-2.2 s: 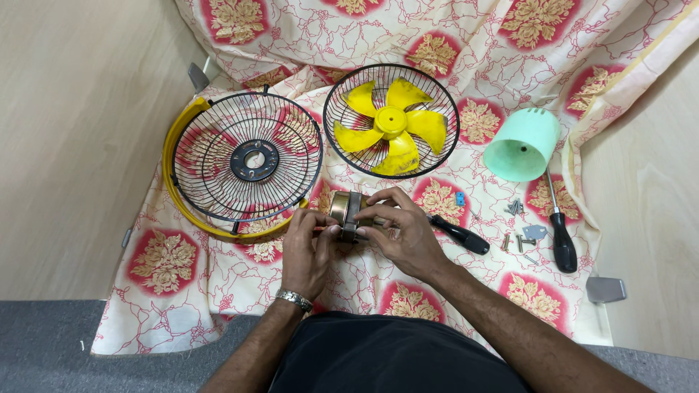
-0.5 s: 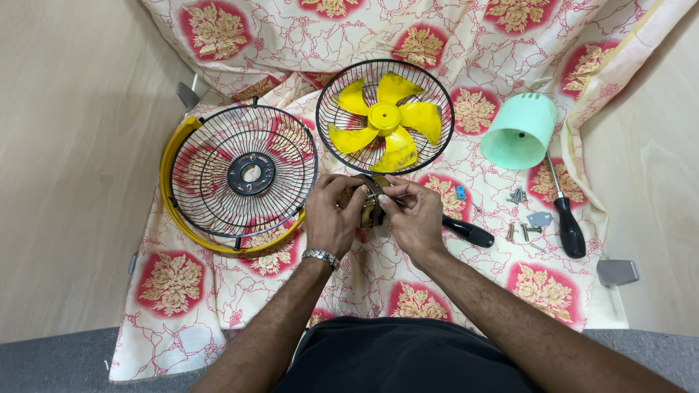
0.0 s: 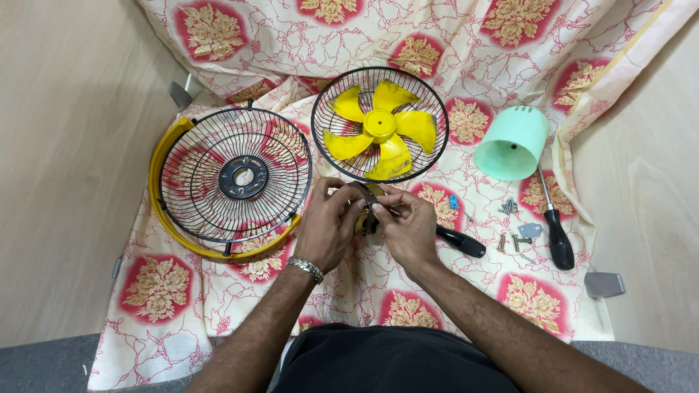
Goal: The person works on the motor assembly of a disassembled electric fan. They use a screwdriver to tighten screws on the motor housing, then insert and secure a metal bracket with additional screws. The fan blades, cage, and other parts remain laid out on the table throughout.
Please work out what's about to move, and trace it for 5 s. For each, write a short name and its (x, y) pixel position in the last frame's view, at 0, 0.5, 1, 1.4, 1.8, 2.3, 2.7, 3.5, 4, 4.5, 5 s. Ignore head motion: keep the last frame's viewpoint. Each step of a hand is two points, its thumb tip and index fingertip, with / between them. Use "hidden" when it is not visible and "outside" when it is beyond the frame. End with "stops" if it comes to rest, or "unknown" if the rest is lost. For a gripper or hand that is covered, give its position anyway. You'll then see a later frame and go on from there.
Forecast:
brass-colored fan motor: (366, 204) (366, 203) (367, 207) (371, 209) (383, 221) stops
small silver screw: hidden hidden hidden hidden hidden hidden hidden hidden (499, 194) (379, 227) (375, 232)
left hand: (362, 202)/(360, 198) (360, 204)/(353, 204) (354, 207)/(345, 207) (357, 204)/(350, 207) (372, 195)/(364, 203) (384, 194)/(380, 193) (368, 210)/(362, 203) (364, 212)/(363, 203) (343, 207)/(344, 201) (370, 236)/(366, 227) (368, 231)/(366, 229)
right hand: (375, 208)/(374, 201) (375, 208)/(374, 201) (372, 224)/(371, 217) (370, 222)/(376, 214) (378, 206)/(379, 197) (395, 198)/(395, 191) (520, 182)/(522, 179) (506, 203)/(505, 196) (496, 197)/(500, 196) (388, 229)/(384, 224) (384, 234)/(382, 229)

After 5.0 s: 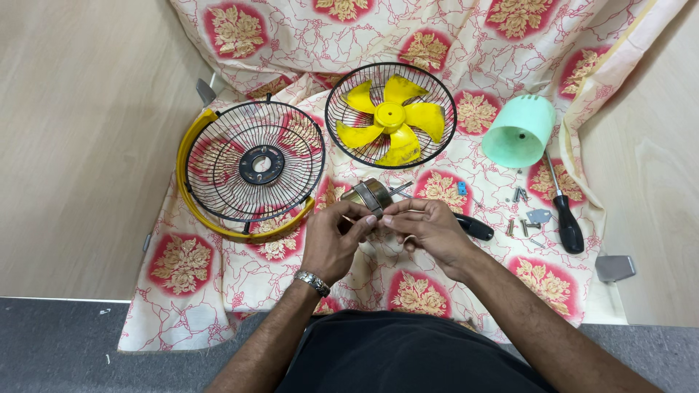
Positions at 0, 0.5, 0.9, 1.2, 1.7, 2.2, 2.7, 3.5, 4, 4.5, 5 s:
brass-colored fan motor: (368, 199) (366, 200) (366, 202) (361, 202) (359, 195) (355, 194) (354, 197) (347, 203) (346, 203) (348, 190) (348, 180)
small silver screw: (379, 221) (377, 215) (368, 215) (365, 216) (364, 214) hidden hidden hidden hidden hidden hidden
left hand: (371, 220)/(369, 218) (366, 224)/(360, 222) (356, 218)/(353, 213) (352, 216)/(351, 212) (350, 213)/(348, 212) (349, 207)/(344, 213) (352, 210)/(347, 221) (350, 217)/(351, 226) (350, 218)/(351, 227) (341, 191)/(338, 197) (341, 184)/(339, 189)
right hand: (387, 223)/(386, 218) (386, 216)/(386, 212) (378, 216)/(379, 212) (373, 218)/(377, 213) (371, 218)/(375, 215) (370, 217)/(374, 213) (371, 218)/(376, 214) (368, 221)/(372, 221) (367, 222)/(372, 221) (362, 198)/(368, 203) (360, 194)/(364, 200)

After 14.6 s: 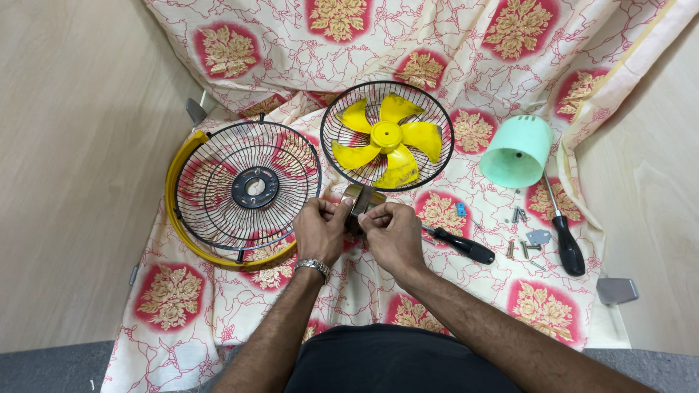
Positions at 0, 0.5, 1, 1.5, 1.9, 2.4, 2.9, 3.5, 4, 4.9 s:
left hand: (348, 201)/(335, 215) (347, 211)/(334, 210) (346, 216)/(337, 206) (345, 214)/(337, 206) (345, 208)/(337, 206) (345, 210)/(337, 205) (348, 217)/(337, 205) (340, 214)/(335, 213) stops

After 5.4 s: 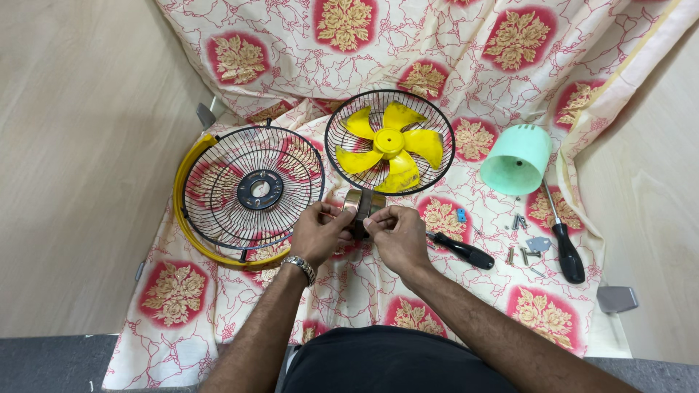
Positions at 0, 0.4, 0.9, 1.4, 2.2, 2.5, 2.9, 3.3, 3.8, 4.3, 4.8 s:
black-handled screwdriver: (453, 245) (453, 245) (453, 245) (453, 245) (453, 245) (453, 245) (453, 245) (449, 241) (454, 241) (460, 249) (439, 261)
left hand: (350, 215)/(341, 214) (348, 225)/(339, 217) (349, 223)/(340, 218) (352, 222)/(341, 217) (354, 219)/(343, 217) (353, 220)/(342, 215) (350, 224)/(337, 217) (348, 230)/(347, 222) (345, 226)/(342, 225) (362, 231)/(344, 224) (357, 228)/(346, 221)
right hand: (368, 223)/(371, 224) (368, 223)/(372, 223) (370, 223)/(372, 224) (369, 224)/(372, 225) (369, 225)/(372, 226) (366, 225)/(371, 227) (369, 229)/(375, 227) (435, 228)/(445, 217) (446, 247)/(450, 233) (455, 253)/(448, 245) (433, 264)/(428, 256)

